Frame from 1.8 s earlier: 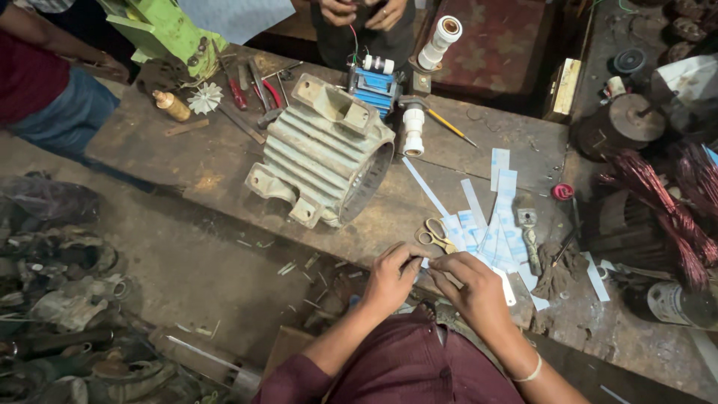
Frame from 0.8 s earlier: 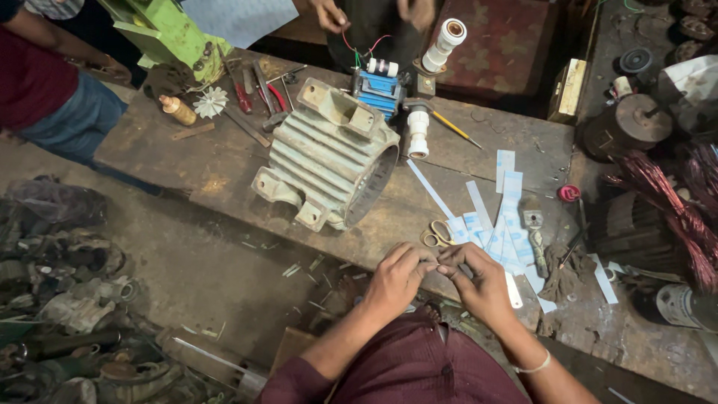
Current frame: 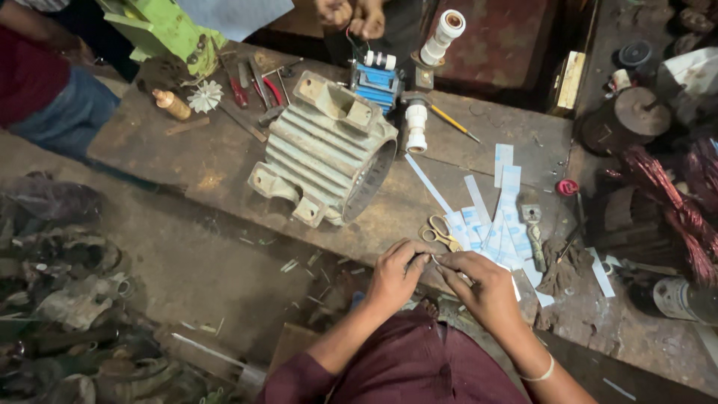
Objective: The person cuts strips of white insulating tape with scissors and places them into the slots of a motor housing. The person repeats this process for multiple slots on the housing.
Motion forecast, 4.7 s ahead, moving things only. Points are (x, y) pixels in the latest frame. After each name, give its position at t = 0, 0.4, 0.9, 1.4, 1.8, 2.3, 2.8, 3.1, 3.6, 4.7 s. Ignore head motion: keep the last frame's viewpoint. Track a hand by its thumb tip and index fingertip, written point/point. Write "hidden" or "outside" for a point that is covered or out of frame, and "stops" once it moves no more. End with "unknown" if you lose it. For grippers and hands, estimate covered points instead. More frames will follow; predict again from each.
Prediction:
gold-handled scissors: (452, 242) (452, 242) (452, 242) (452, 242) (441, 237) (444, 253) (445, 256) (447, 236) (464, 245) (440, 255)
white insulating strip with blue print: (434, 259) (430, 265) (430, 275) (431, 267) (380, 226) (392, 235) (392, 239) (387, 247) (422, 245) (391, 241)
left hand: (422, 258)/(427, 251) (420, 260)/(425, 253) (428, 257)/(428, 245) (432, 256)/(428, 251) (405, 241)/(406, 235) (415, 264)/(412, 246) (403, 270)/(409, 255) (401, 256)/(416, 240) (413, 244)/(411, 237) (402, 287)/(407, 260)
right hand: (444, 275)/(444, 263) (438, 277)/(441, 266) (446, 257)/(447, 252) (441, 263)/(444, 259) (439, 247)/(449, 227) (429, 247)/(426, 233) (424, 251)/(420, 240) (426, 231)/(430, 225) (436, 242)/(434, 238) (424, 257)/(419, 246)

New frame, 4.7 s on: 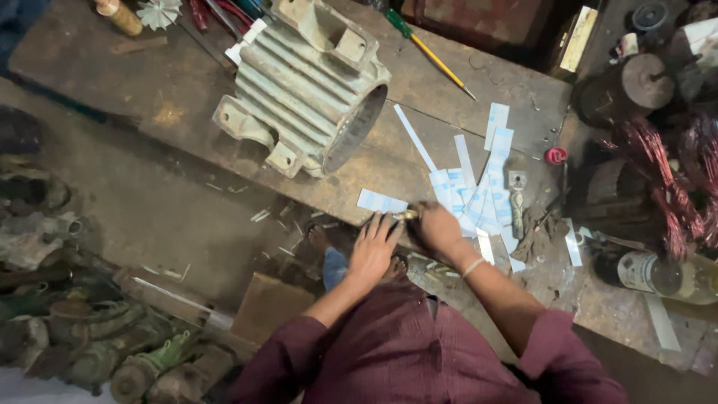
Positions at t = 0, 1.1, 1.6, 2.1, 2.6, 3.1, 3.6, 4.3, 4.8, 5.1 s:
gold-handled scissors: (432, 221) (449, 197) stops
white insulating strip with blue print: (383, 203) (375, 160) hidden hidden hidden hidden hidden hidden hidden hidden
left hand: (390, 251)/(398, 225) (347, 191)/(345, 177) (314, 210)/(309, 201) (311, 211)/(306, 203) (316, 209)/(312, 203) (312, 208)/(310, 203) (314, 210)/(311, 205) (334, 215)/(334, 210) (385, 220)/(383, 211) (398, 228)/(397, 220)
right hand: (415, 222)/(412, 210) (373, 172)/(380, 151) (350, 136)/(354, 131) (359, 141)/(364, 137) (349, 137)/(351, 128) (350, 140)/(351, 126) (355, 139)/(358, 132) (453, 178)/(461, 156) (460, 196)/(469, 172) (471, 186)/(479, 168)

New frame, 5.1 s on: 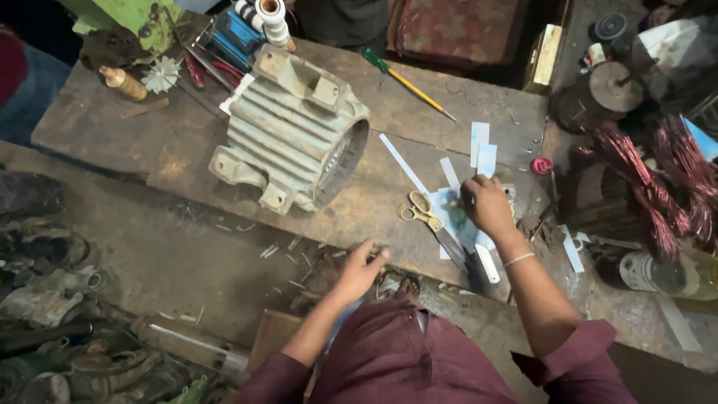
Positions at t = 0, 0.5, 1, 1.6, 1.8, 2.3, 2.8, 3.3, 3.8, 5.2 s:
white insulating strip with blue print: hidden hidden (429, 180) (428, 181) (434, 180) (408, 271) (399, 273) (413, 287) (408, 283) (405, 269)
left hand: (387, 254)/(386, 246) (389, 259)/(389, 250) (411, 232)/(412, 221) (383, 249)/(381, 239) (394, 249)/(393, 237) (417, 250)/(414, 237) (401, 252)/(410, 243) (411, 257)/(407, 251) (405, 264)/(405, 260) (410, 253)/(407, 242)
right hand: (456, 206)/(460, 188) (453, 218)/(454, 204) (481, 172)/(487, 165) (439, 193)/(447, 174) (444, 189)/(449, 176) (428, 245)/(433, 234) (421, 264)/(424, 256) (431, 260)/(430, 254) (424, 266)/(427, 262) (418, 247)/(421, 242)

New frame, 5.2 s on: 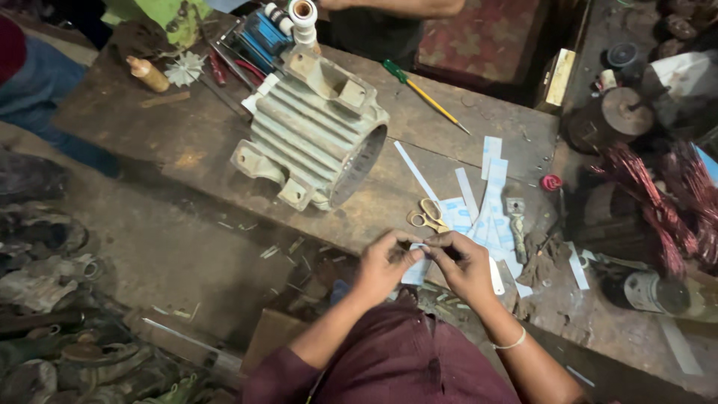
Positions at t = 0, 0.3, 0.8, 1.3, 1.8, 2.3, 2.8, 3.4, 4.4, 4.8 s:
gold-handled scissors: (440, 227) (440, 227) (440, 221) (433, 234) (435, 220) (447, 237) (432, 240) (433, 244) (439, 217) (439, 217)
white insulating strip with blue print: (416, 266) (416, 271) (379, 209) (384, 228) (384, 224) (413, 245) (385, 226) (384, 222) (366, 211) (352, 185)
left hand: (419, 253)/(416, 243) (416, 246)/(415, 241) (401, 223)/(404, 218) (395, 262)/(402, 238) (399, 245)/(408, 232) (402, 236)/(394, 224) (401, 250)/(403, 241) (392, 261)/(401, 238) (343, 222)/(342, 212) (323, 241)/(320, 235)
right hand: (427, 248)/(430, 243) (426, 252)/(429, 248) (439, 226)/(444, 205) (417, 229)/(420, 221) (422, 220)/(429, 218) (422, 236)/(423, 233) (422, 236)/(429, 225) (418, 246)/(414, 233) (366, 222)/(371, 199) (346, 185)/(348, 176)

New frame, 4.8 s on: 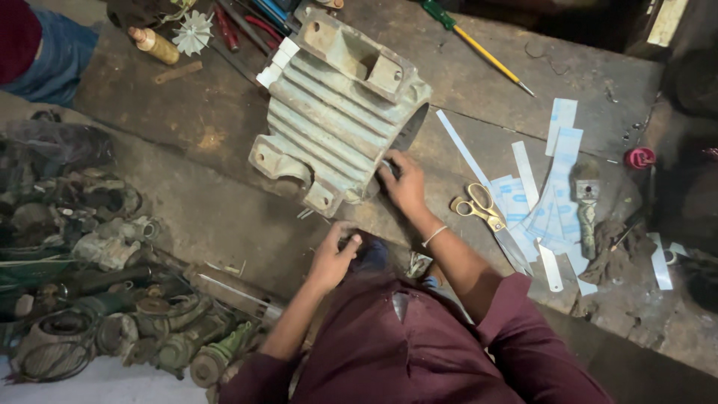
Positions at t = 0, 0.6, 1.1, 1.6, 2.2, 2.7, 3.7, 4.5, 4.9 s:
left hand: (357, 237)/(354, 227) (360, 242)/(357, 233) (360, 245)/(355, 234) (364, 247)/(362, 236) (372, 246)/(370, 240) (251, 148)/(248, 141) (294, 120)/(304, 120) (296, 223)/(297, 215) (449, 281)/(445, 257)
right hand: (381, 166)/(384, 155) (378, 173)/(381, 158) (376, 177)/(380, 164) (384, 165)/(380, 147) (503, 210)/(500, 174) (456, 190)/(459, 182) (444, 181)/(445, 165) (504, 205)/(507, 177) (507, 253)/(497, 235)

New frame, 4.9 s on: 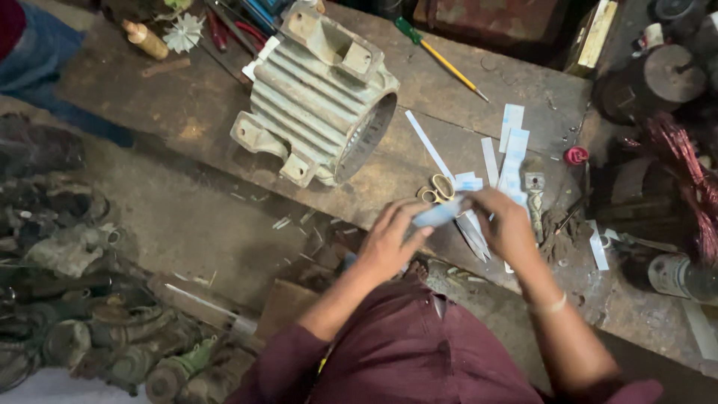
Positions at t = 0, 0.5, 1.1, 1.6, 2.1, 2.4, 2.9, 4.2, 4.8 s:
white insulating strip with blue print: (439, 213) (451, 236) (443, 250) (441, 247) (435, 241) (438, 237) (430, 255) (404, 211) (405, 209)
left hand: (425, 229)/(421, 207) (441, 233)/(450, 225) (443, 232)/(441, 225) (436, 237)/(436, 230) (426, 245)/(430, 221) (426, 232)/(434, 226) (438, 234)/(438, 224) (417, 247)/(423, 221) (419, 226)/(433, 214)
right hand: (473, 211)/(465, 194) (459, 252)/(460, 240) (461, 234)/(464, 231) (448, 241)/(453, 238) (456, 240)/(462, 231) (447, 249)/(449, 238) (445, 236)/(450, 231) (435, 210)/(447, 207) (445, 202)/(446, 192)

